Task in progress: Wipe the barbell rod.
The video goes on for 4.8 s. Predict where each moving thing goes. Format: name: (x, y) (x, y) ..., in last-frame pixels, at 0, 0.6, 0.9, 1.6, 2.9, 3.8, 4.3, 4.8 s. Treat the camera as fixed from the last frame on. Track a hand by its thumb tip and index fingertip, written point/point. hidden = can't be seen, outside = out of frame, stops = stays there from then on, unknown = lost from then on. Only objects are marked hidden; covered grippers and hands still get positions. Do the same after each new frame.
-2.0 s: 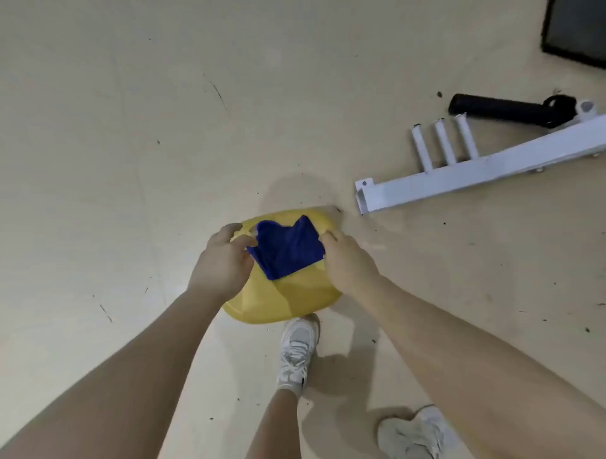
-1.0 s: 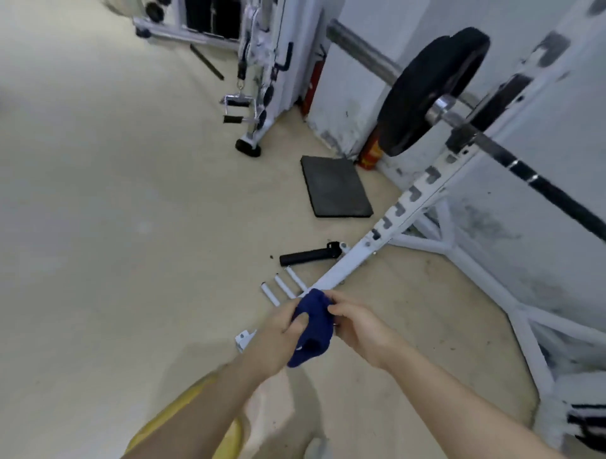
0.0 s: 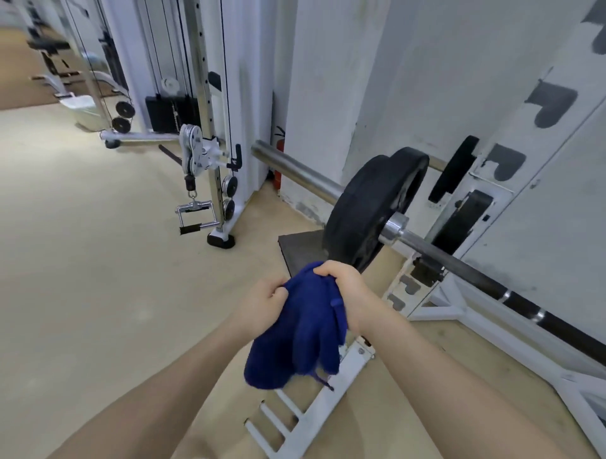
blue towel: (301, 326) (252, 193) (246, 164) (264, 158) (269, 174) (302, 191) (298, 187) (267, 168)
left hand: (280, 290)/(293, 299) (235, 186)/(232, 194) (252, 135)/(258, 144) (254, 142)/(258, 145) (265, 150)/(282, 141) (290, 168)/(301, 157) (284, 155)/(295, 147) (258, 134)/(264, 139)
right hand: (310, 273)/(307, 281) (275, 166)/(273, 165) (281, 106)/(280, 108) (273, 139)/(277, 155) (285, 155)/(290, 161) (321, 172)/(323, 180) (321, 162)/(321, 173) (286, 141)/(289, 152)

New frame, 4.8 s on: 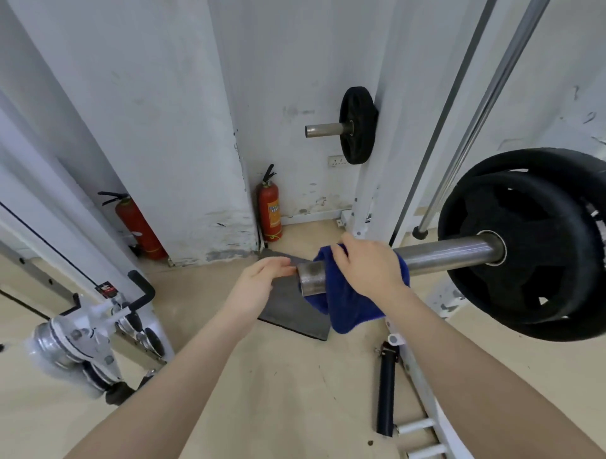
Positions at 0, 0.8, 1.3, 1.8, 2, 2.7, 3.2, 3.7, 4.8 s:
blue towel: (348, 295) (294, 318) (327, 255) (327, 299) (343, 285) (380, 282) (447, 250) (445, 269) (441, 266)
left hand: (279, 261)/(295, 259) (309, 276)/(312, 254) (309, 276)/(312, 255) (311, 277)/(313, 258) (312, 278)/(313, 259) (312, 277)/(314, 259) (387, 261)/(384, 239) (412, 271)/(401, 239) (392, 271)/(380, 245)
right hand: (337, 239)/(346, 248) (328, 290)/(305, 279) (324, 277)/(313, 269) (348, 281)/(354, 278) (338, 286)/(355, 259) (382, 246)/(381, 247) (418, 259)/(405, 243) (450, 250)/(435, 232) (386, 243)/(388, 247)

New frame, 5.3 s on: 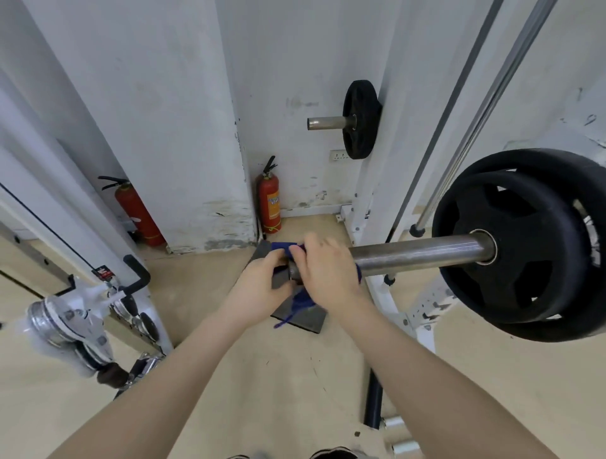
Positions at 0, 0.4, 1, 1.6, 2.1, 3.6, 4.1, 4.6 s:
blue towel: (305, 289) (312, 283) (310, 296) (340, 287) (430, 279) (471, 266) (444, 263) (395, 305)
left hand: (294, 280)/(296, 252) (237, 262)/(243, 233) (305, 276)/(312, 244) (305, 275)/(313, 246) (358, 267)/(354, 245) (412, 259)/(403, 234) (360, 259)/(358, 234) (375, 278)/(374, 261)
right hand: (289, 242)/(303, 248) (243, 262)/(259, 269) (321, 286)/(307, 273) (374, 280)/(375, 275) (447, 272)/(453, 272) (440, 233)/(436, 239) (420, 242)/(411, 242) (413, 264)/(395, 265)

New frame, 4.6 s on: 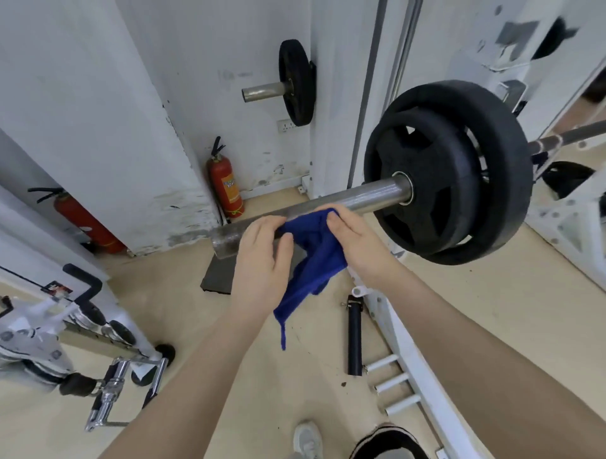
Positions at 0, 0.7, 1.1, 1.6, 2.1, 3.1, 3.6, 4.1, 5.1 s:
blue towel: (312, 256) outside outside (488, 163) (490, 203) (505, 164) (501, 161) (492, 161) (552, 148)
left hand: (287, 234)/(290, 219) outside outside (540, 180)/(514, 110) (542, 170)/(498, 121) (520, 135)/(500, 109) (492, 174)/(479, 155) (490, 169)/(475, 156) (560, 136)/(528, 136)
right hand: (324, 214)/(307, 218) outside outside (502, 155)/(488, 144) (463, 169)/(449, 146) (515, 136)/(494, 137) (507, 151)/(491, 138) (506, 165)/(485, 148) (556, 102)/(557, 109)

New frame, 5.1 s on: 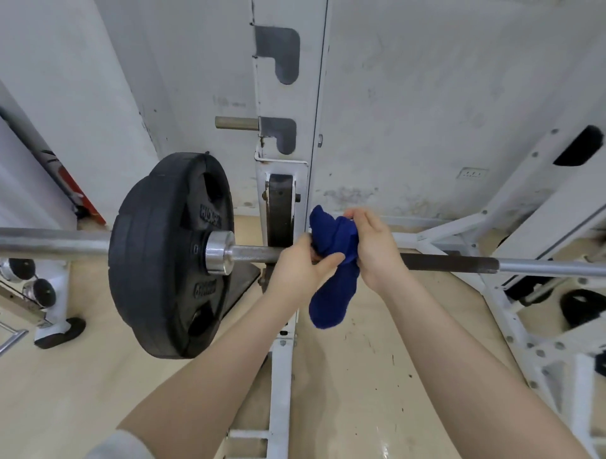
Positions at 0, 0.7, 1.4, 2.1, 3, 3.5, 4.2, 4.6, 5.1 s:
blue towel: (334, 265) (340, 276) (338, 289) (382, 273) (391, 269) (459, 285) (519, 289) (518, 285) (526, 263)
left hand: (341, 254)/(324, 241) (315, 216)/(317, 205) (272, 262)/(280, 240) (278, 263)/(280, 239) (339, 279)/(345, 261) (400, 260)/(402, 235) (402, 264)/(397, 252) (454, 262)/(446, 246) (470, 261)/(468, 243)
right hand: (356, 214)/(341, 221) (367, 193)/(357, 190) (346, 243)/(349, 260) (309, 249)/(316, 235) (392, 245)/(403, 263) (473, 243)/(475, 259) (459, 264)/(464, 262) (501, 253)/(497, 270) (571, 238)/(558, 253)

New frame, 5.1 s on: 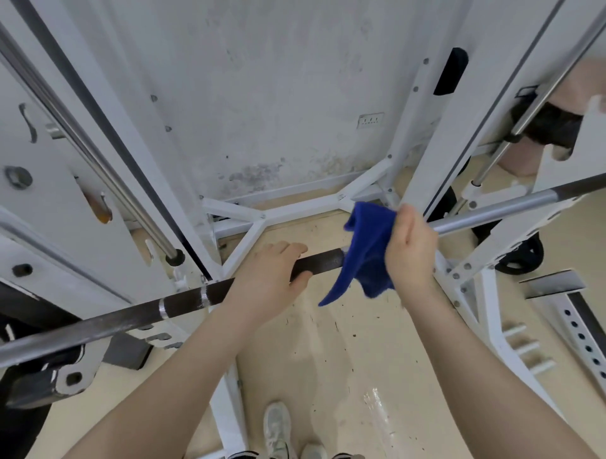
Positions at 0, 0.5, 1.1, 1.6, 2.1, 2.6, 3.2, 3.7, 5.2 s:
blue towel: (369, 248) (307, 269) (282, 289) (219, 325) (387, 255) (378, 273) (382, 246) (423, 248) (437, 242)
left hand: (309, 266)/(309, 240) (259, 303)/(256, 271) (212, 304)/(220, 270) (199, 299)/(212, 280) (304, 274)/(314, 246) (332, 275)/(326, 261) (338, 258)/(330, 250) (361, 261)/(348, 243) (387, 243)/(377, 230)
right hand: (404, 209)/(395, 230) (328, 268)/(313, 255) (284, 284)/(262, 274) (255, 295)/(229, 290) (404, 223)/(389, 220) (357, 238)/(360, 254) (367, 248)/(375, 254) (403, 209)/(410, 227) (409, 218)/(418, 237)

